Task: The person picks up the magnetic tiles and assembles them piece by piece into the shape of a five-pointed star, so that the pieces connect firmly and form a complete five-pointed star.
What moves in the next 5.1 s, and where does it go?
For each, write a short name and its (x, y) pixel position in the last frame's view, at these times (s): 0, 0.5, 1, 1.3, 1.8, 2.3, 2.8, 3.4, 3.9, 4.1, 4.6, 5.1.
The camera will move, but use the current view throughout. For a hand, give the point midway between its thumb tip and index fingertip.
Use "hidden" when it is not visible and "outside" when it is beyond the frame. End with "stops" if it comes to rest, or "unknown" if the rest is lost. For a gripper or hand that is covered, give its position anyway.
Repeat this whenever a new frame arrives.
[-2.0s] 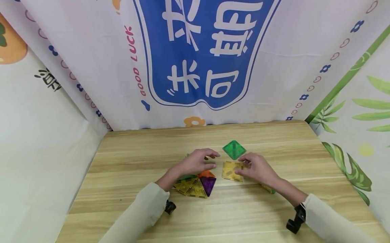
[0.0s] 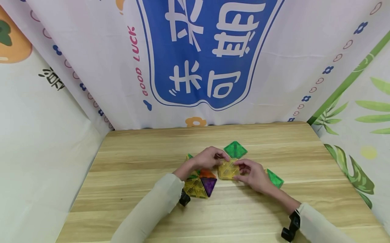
multicolored magnetic tile star assembly: (199, 184) (199, 184) (199, 184) (199, 184) (199, 184) (197, 179) (198, 178) (203, 174) (203, 174) (203, 173) (204, 175) (204, 179)
yellow magnetic triangle tile pair: (228, 170) (218, 167) (211, 168) (211, 169) (210, 167) (209, 165) (207, 162) (199, 158) (198, 159) (199, 159) (195, 165) (189, 179)
left hand: (221, 162) (210, 158) (204, 158) (204, 161) (199, 163) (199, 162) (197, 161) (193, 157) (193, 154) (196, 155) (188, 163) (186, 173)
right hand: (228, 171) (218, 168) (213, 168) (212, 169) (211, 166) (205, 180) (203, 178) (209, 167) (206, 174) (203, 180) (207, 178) (210, 177)

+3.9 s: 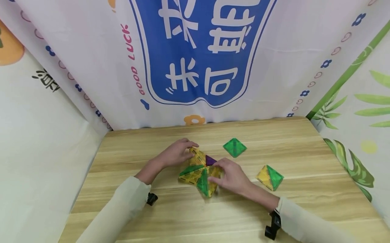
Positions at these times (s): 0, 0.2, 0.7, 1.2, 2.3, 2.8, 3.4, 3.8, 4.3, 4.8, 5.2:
yellow magnetic triangle tile pair: (197, 157) (197, 158) (193, 164) (187, 178) stops
green magnetic triangle tile pair: (235, 147) (235, 147) (235, 147) (235, 147) (233, 148) (229, 150) (224, 153) (219, 152) (206, 153) (195, 157) (194, 158)
left hand: (192, 152) (195, 153) (187, 162) (185, 172) (218, 147) (218, 147) (214, 150) (210, 148) (195, 149) (185, 154) (185, 156)
right hand: (205, 172) (202, 178) (206, 177) (209, 176) (232, 149) (227, 151) (221, 153) (218, 150) (205, 150) (196, 154) (195, 154)

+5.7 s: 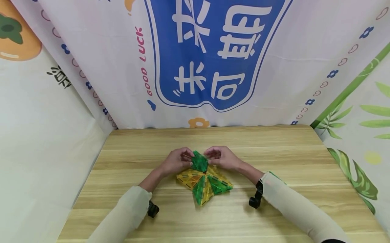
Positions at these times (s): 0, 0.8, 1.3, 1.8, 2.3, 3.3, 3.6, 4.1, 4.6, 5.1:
yellow-and-green magnetic triangle tile pair: (271, 186) (271, 186) (271, 186) (272, 184) (268, 184) (259, 183) (254, 182) (235, 169) (219, 162) (215, 162)
left hand: (188, 160) (220, 158) (243, 169) (249, 177) (254, 180) (248, 178) (244, 176) (230, 161) (214, 155) (209, 155)
right hand: (201, 158) (239, 161) (262, 169) (269, 181) (264, 183) (256, 183) (252, 181) (237, 169) (221, 163) (216, 163)

